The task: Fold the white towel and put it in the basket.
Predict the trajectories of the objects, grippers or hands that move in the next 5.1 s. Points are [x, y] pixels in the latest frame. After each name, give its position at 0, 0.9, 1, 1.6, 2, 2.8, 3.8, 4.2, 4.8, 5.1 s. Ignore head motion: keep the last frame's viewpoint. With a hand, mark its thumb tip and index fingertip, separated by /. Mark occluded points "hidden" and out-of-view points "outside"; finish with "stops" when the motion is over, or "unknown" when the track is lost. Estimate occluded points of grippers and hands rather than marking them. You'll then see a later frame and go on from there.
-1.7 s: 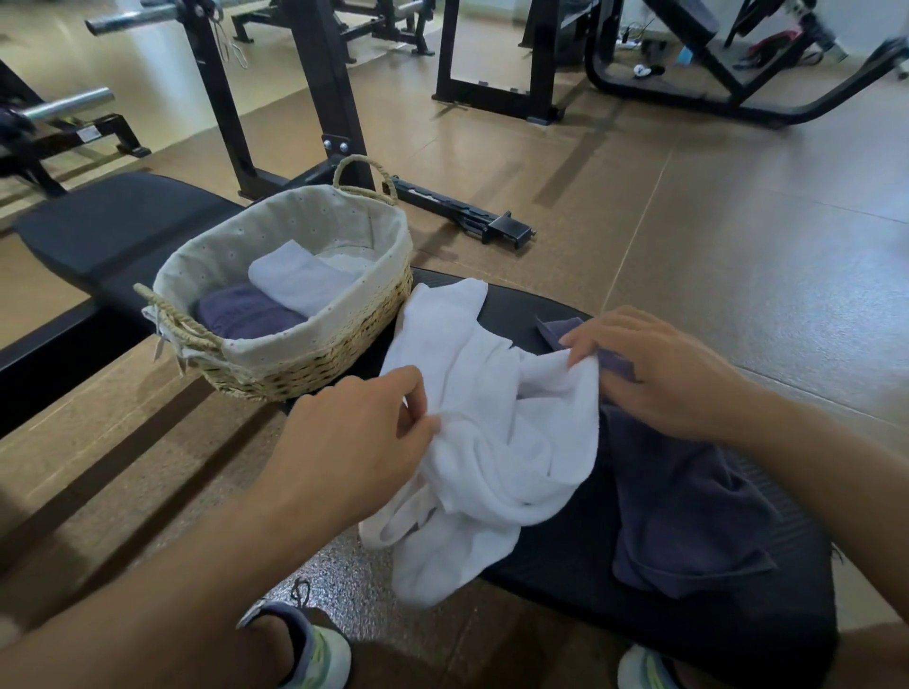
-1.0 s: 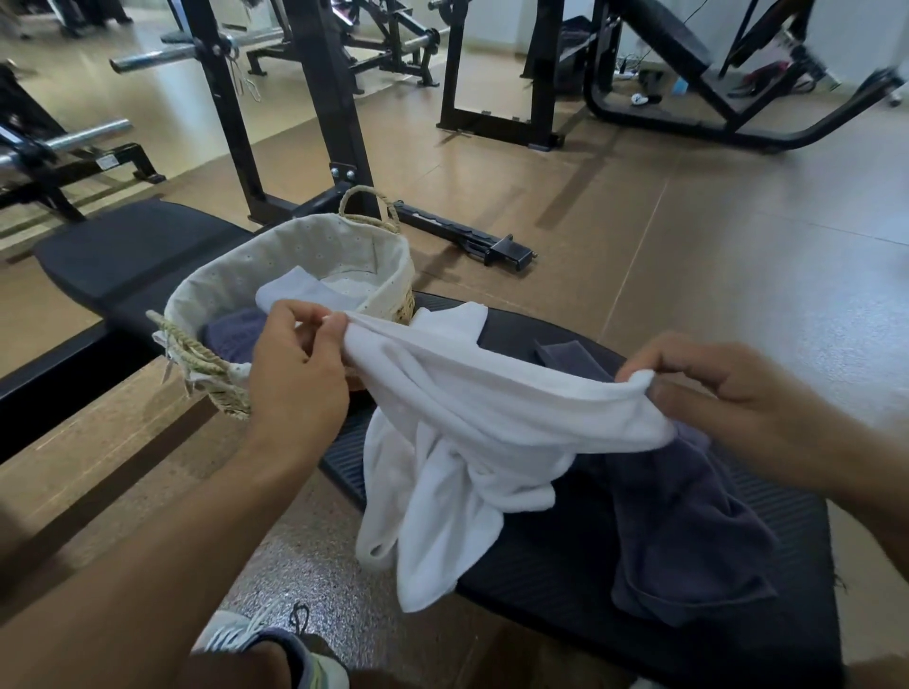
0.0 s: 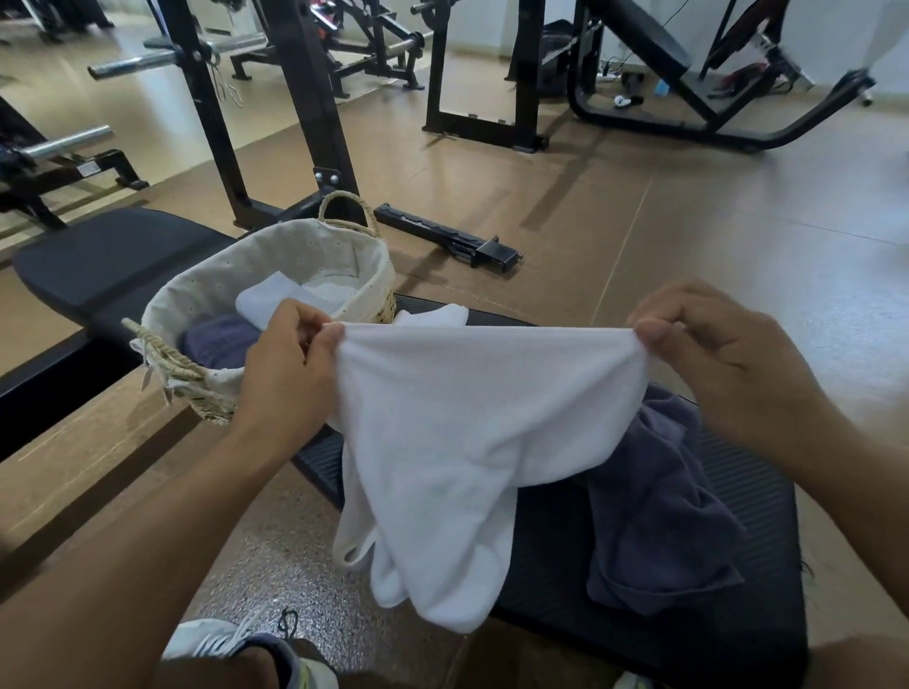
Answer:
white towel: [462, 433] [435, 500] [435, 508] [484, 456] [496, 450] [608, 539] [458, 479] [490, 504] [525, 473] [571, 439]
left hand: [334, 321]/[332, 327] [353, 336]/[351, 343] [357, 335]/[355, 343] [344, 318]/[343, 326] [367, 324]/[369, 343] [182, 183]/[258, 212] [383, 310]/[396, 338] [456, 350]/[459, 362] [463, 465]/[455, 445] [378, 413]/[401, 378]

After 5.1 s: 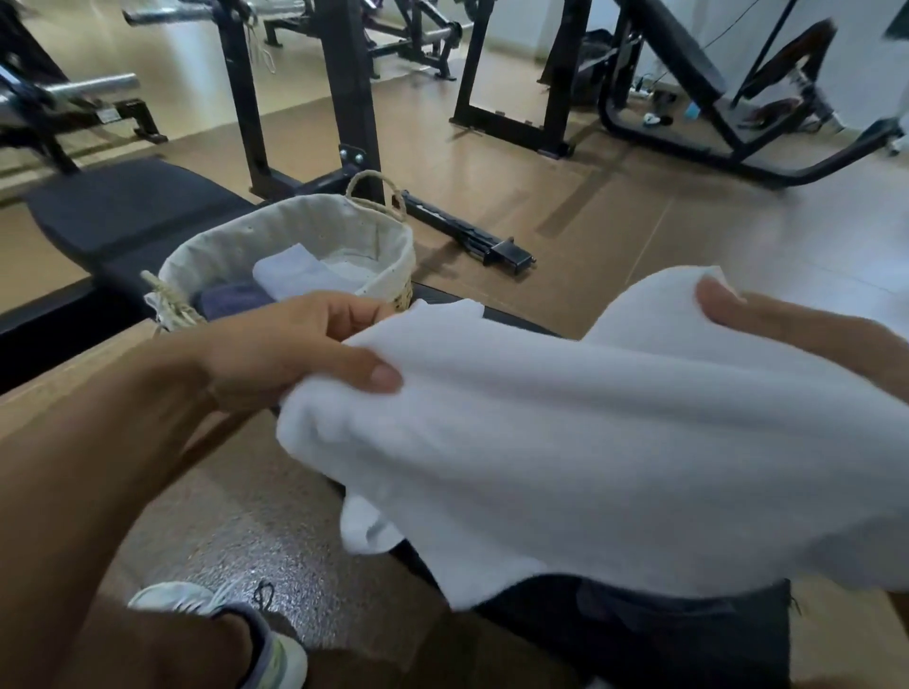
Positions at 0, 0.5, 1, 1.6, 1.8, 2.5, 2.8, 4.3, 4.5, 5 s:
white towel: [596, 448] [520, 518] [524, 539] [526, 536] [525, 541] [528, 539] [529, 545] [511, 517] [503, 519] [503, 525]
left hand: [401, 398]/[421, 365] [416, 389]/[414, 357] [476, 413]/[471, 403] [463, 402]/[468, 416] [470, 402]/[478, 423] [488, 397]/[513, 405] [499, 395]/[513, 414] [420, 358]/[385, 361] [388, 348]/[361, 347] [387, 361]/[365, 351]
right hand: [672, 268]/[689, 340] [637, 409]/[655, 399] [460, 443]/[468, 398] [491, 430]/[507, 422] [468, 448]/[486, 436] [489, 422]/[512, 380] [485, 419]/[524, 379] [611, 392]/[614, 376] [623, 405]/[608, 389] [611, 448]/[608, 446]

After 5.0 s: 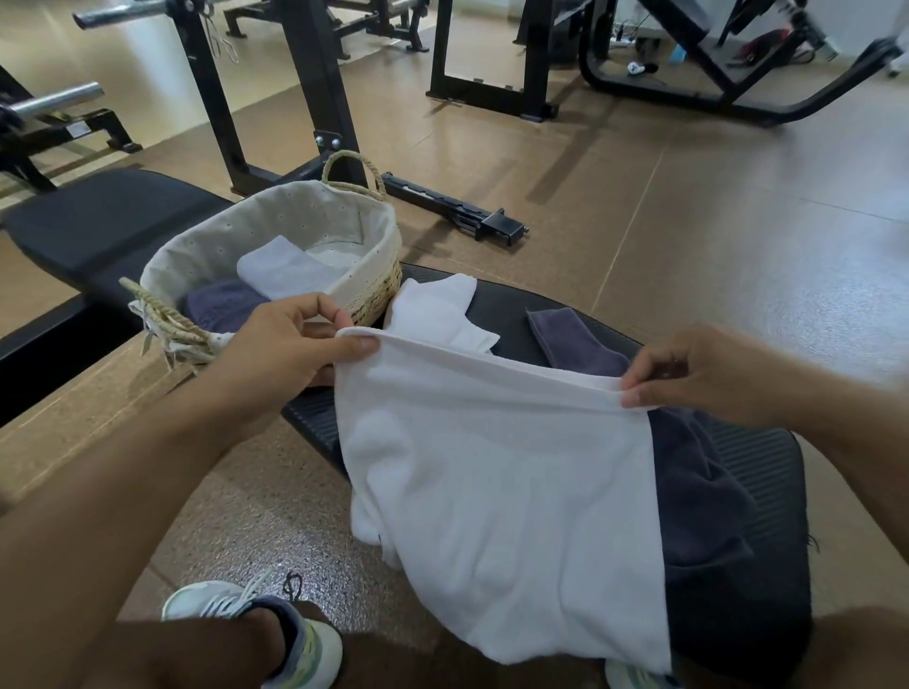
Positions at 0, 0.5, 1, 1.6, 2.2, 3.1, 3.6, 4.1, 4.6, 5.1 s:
white towel: [511, 494] [511, 497] [524, 482] [552, 461] [518, 448] [506, 493] [507, 503] [465, 433] [550, 447] [527, 477]
left hand: [378, 343]/[355, 336] [361, 371]/[348, 354] [391, 356]/[390, 358] [399, 339]/[407, 340] [382, 293]/[391, 316] [459, 395]/[467, 319] [495, 379]/[468, 381] [354, 251]/[336, 264] [392, 323]/[393, 337] [458, 346]/[449, 354]
right hand: [614, 407]/[612, 405] [624, 367]/[613, 348] [627, 332]/[643, 337] [678, 294]/[663, 330] [629, 290]/[647, 316] [513, 378]/[505, 368] [497, 457]/[509, 421] [594, 378]/[591, 390] [674, 320]/[642, 351] [557, 385]/[554, 381]

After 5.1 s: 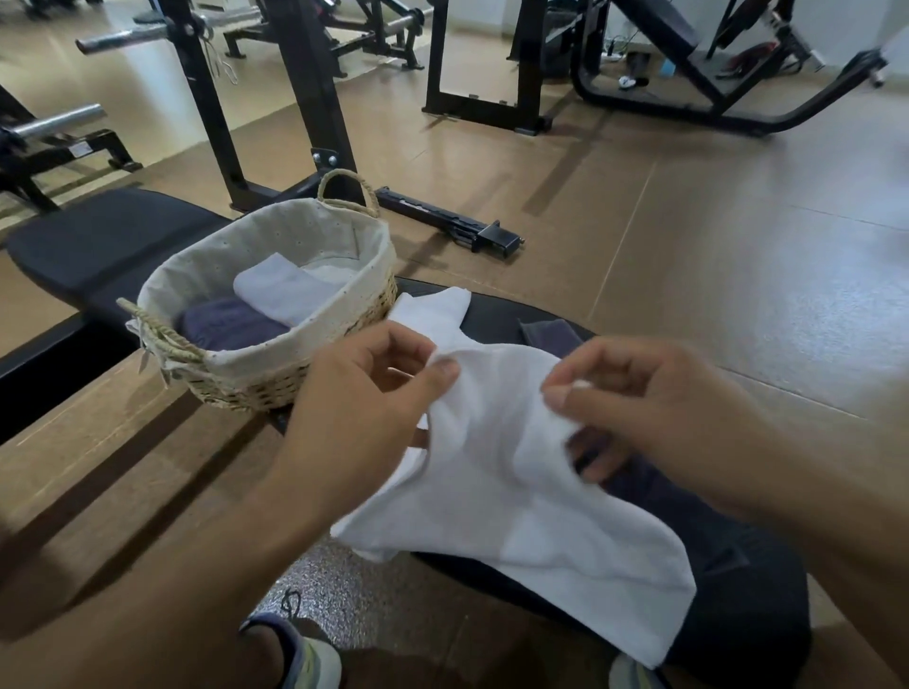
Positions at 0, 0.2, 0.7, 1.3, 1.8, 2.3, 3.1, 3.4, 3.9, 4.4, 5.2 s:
white towel: [518, 490] [527, 514] [548, 522] [542, 527] [513, 483] [497, 507] [582, 465] [555, 420] [534, 459] [501, 318] [518, 428]
left hand: [449, 360]/[440, 368] [486, 392]/[482, 404] [512, 402]/[519, 427] [527, 489]/[485, 459] [450, 382]/[409, 367] [483, 382]/[433, 370] [494, 557]/[473, 509] [442, 412]/[415, 417] [397, 458]/[382, 438] [360, 324]/[353, 310] [439, 418]/[402, 421]
right hand: [546, 398]/[543, 394] [522, 446]/[505, 424] [520, 423]/[526, 406] [564, 479]/[535, 400] [576, 448]/[592, 418] [553, 388]/[560, 371] [651, 300]/[668, 329] [668, 309]/[665, 315] [639, 369]/[641, 381] [659, 351]/[678, 334] [643, 388]/[638, 382]

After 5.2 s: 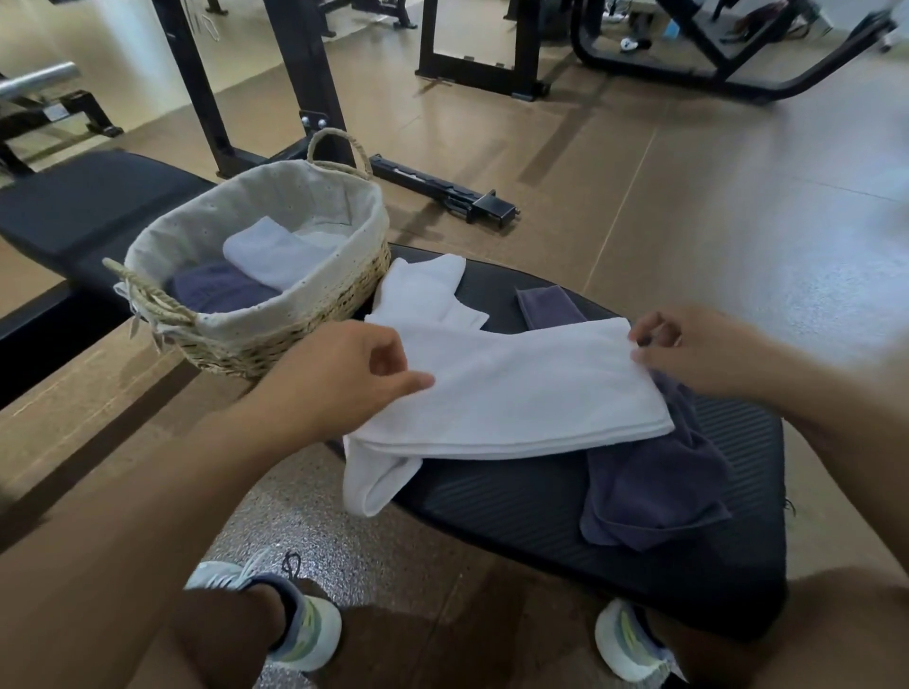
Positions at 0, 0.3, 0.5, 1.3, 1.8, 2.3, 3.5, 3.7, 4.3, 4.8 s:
white towel: [511, 391] [518, 392] [517, 388] [529, 389] [534, 387] [479, 374] [507, 406] [488, 395] [492, 357] [517, 400]
left hand: [434, 380]/[396, 383] [501, 403]/[492, 346] [521, 420]/[497, 332] [534, 409]/[509, 344] [519, 390]/[516, 351] [418, 330]/[417, 337] [479, 377]/[482, 344] [477, 378]/[470, 344] [453, 318]/[461, 318] [487, 409]/[477, 368]
right hand: [635, 352]/[631, 346] [596, 342]/[616, 349] [597, 330]/[617, 328] [624, 377]/[619, 349] [569, 329]/[564, 313] [450, 407]/[450, 372] [523, 393]/[522, 339] [520, 401]/[517, 353] [523, 310]/[511, 307] [523, 380]/[514, 334]

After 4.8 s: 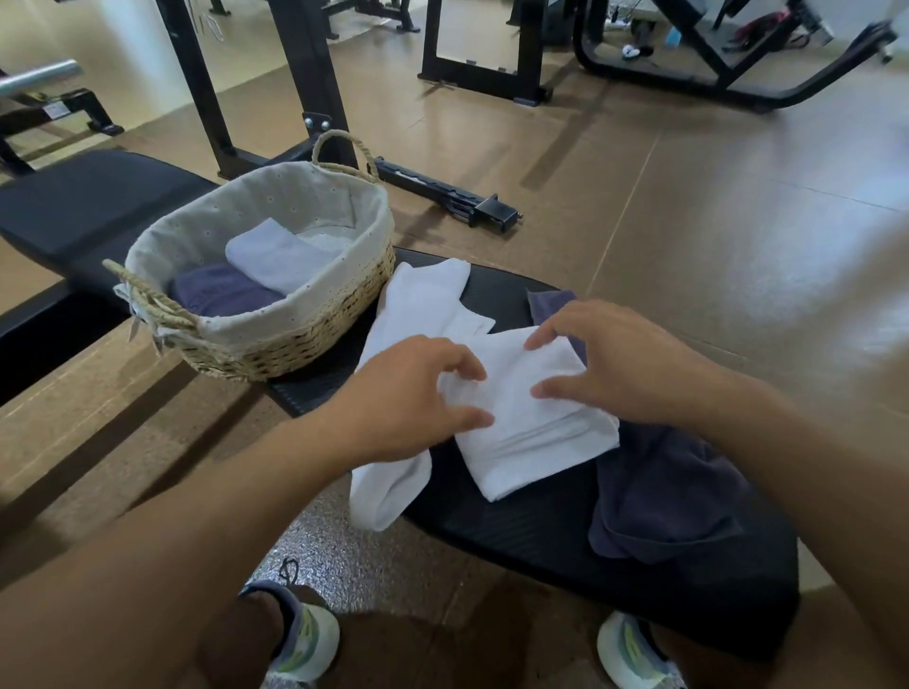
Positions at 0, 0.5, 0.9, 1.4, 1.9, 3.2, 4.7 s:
white towel: [525, 409] [530, 406] [527, 405] [526, 396] [538, 378] [520, 425] [514, 432]
left hand: [495, 418]/[484, 376] [491, 425]/[476, 408] [504, 449]/[495, 433] [509, 473]/[506, 436] [527, 403]/[505, 313] [490, 416]/[500, 356] [484, 428]/[484, 390]
right hand: [532, 389]/[522, 342] [559, 392]/[529, 377] [584, 420]/[560, 405] [584, 456]/[551, 423] [581, 354]/[565, 322] [564, 404]/[559, 383] [547, 413]/[525, 376]

